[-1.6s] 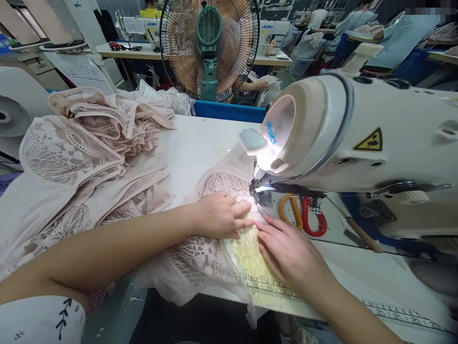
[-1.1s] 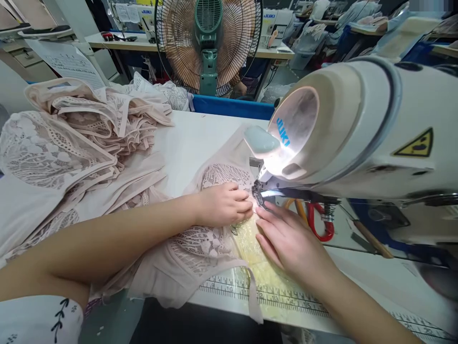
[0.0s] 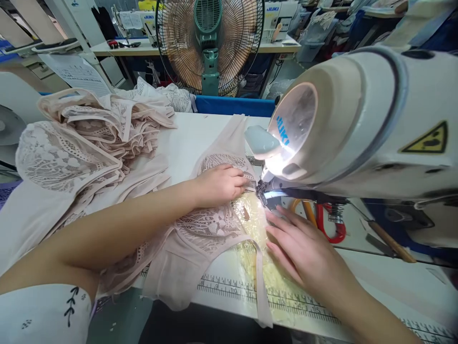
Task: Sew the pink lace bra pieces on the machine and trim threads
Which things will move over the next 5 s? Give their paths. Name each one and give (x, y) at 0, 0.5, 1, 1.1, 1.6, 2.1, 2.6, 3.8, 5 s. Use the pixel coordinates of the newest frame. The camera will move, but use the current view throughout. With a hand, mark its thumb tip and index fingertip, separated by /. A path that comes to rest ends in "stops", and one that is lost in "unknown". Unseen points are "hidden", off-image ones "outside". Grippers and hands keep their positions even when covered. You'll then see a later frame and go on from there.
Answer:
pink lace bra: (213, 206) (210, 170) stops
pink lace bra: (100, 203) (100, 203) (100, 203) (111, 241) (99, 228) outside outside outside outside
left hand: (239, 190)/(241, 193) (196, 239)/(202, 243) (97, 246)/(84, 239) (93, 251)/(91, 239) outside unknown

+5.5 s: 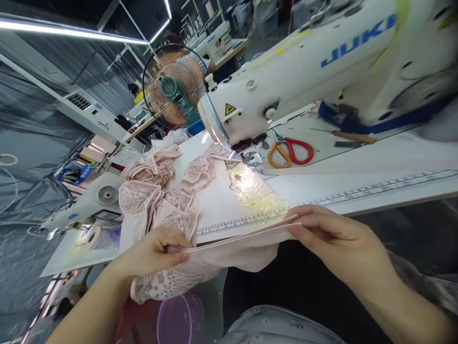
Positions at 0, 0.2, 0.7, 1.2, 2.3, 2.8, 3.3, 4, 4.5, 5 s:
pink lace bra: (208, 261) (208, 262) (209, 259) (216, 249) (239, 224) (241, 223) (241, 225) (238, 228) (235, 229) (231, 231)
left hand: (191, 256)/(189, 261) (193, 258)/(189, 264) (187, 253)/(189, 257) (201, 238)/(200, 242) (226, 205)/(226, 206) (231, 205)/(231, 206) (234, 207)/(235, 206) (229, 211)/(233, 212) (210, 207)/(214, 206) (205, 208)/(204, 204)
right hand: (288, 224)/(289, 234) (285, 222)/(294, 232) (280, 226)/(283, 224) (285, 200)/(299, 202) (303, 181)/(308, 182) (263, 222)/(257, 204) (255, 200)/(251, 197) (235, 212)/(235, 217) (242, 213)/(246, 218) (244, 217)/(252, 219)

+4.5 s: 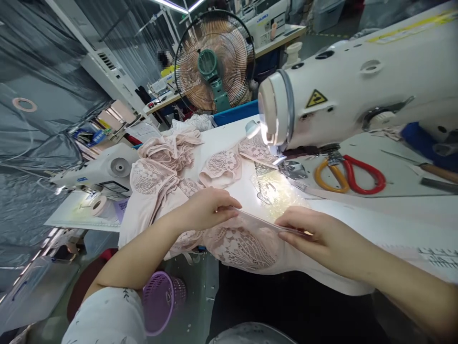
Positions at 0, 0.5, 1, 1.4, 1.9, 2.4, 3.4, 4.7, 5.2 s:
pink lace bra: (265, 248) (259, 248) (257, 245) (270, 252) (265, 241) (267, 236) (266, 294) (247, 230) (255, 259)
left hand: (239, 214)/(241, 212) (232, 213)/(231, 207) (229, 207)/(230, 201) (271, 230)/(266, 231) (258, 215)/(256, 215) (260, 214)/(254, 216) (239, 248)/(238, 242) (244, 208)/(236, 208) (232, 245)/(229, 241)
right hand: (279, 232)/(279, 238) (280, 237)/(283, 239) (273, 233)/(273, 238) (288, 235)/(288, 235) (363, 232)/(362, 237) (392, 218)/(382, 219) unknown

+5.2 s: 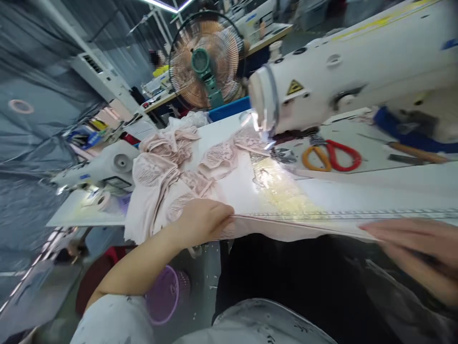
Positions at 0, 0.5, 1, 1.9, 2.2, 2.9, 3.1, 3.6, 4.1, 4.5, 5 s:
pink lace bra: (250, 227) (238, 204) (246, 197) (246, 197) (248, 199) (250, 201) (247, 200) (244, 197) (249, 217) (253, 213) (249, 212)
left hand: (230, 217)/(228, 217) (210, 190)/(208, 192) (231, 216)/(235, 216) (230, 213)/(233, 215) (232, 215)/(234, 218) (231, 214)/(233, 217) (233, 216)/(233, 221) (233, 187)/(234, 190) (230, 195)/(232, 193) (239, 191)/(240, 192) (240, 191)/(244, 191)

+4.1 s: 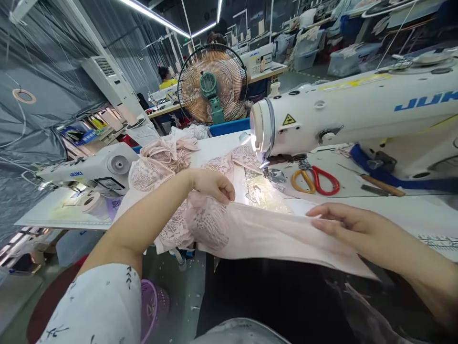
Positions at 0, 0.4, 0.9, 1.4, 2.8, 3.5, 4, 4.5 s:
pink lace bra: (243, 229) (246, 227) (243, 225) (243, 225) (245, 226) (221, 259) (241, 247) (264, 239)
left hand: (227, 206)/(229, 205) (234, 204)/(236, 204) (236, 204)/(239, 204) (242, 207)/(242, 208) (243, 204)/(233, 209) (207, 204)/(212, 210) (244, 216)/(250, 193) (255, 209)/(252, 193)
right hand: (312, 221)/(310, 222) (304, 205)/(305, 209) (249, 201)/(254, 208) (248, 204)/(254, 210) (305, 205)/(302, 207) (250, 288)/(243, 242) (260, 241)/(249, 246) (284, 282)/(264, 257)

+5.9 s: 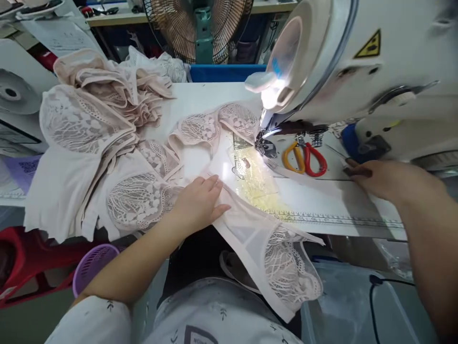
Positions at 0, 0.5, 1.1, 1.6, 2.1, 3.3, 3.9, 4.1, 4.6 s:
pink lace bra: (258, 239) (255, 243) (244, 240) (240, 235) (243, 236) (248, 237) (250, 241) stops
small flat gray marking chalk: hidden (274, 198) (219, 178) (212, 180) (228, 189) (225, 189) (236, 198) (235, 194) (234, 199)
left hand: (228, 205)/(222, 184) (228, 210)/(223, 189) (227, 216)/(217, 189) (227, 215)/(218, 187) (226, 213)/(217, 188) (226, 220)/(226, 197) (229, 231)/(232, 202) stops

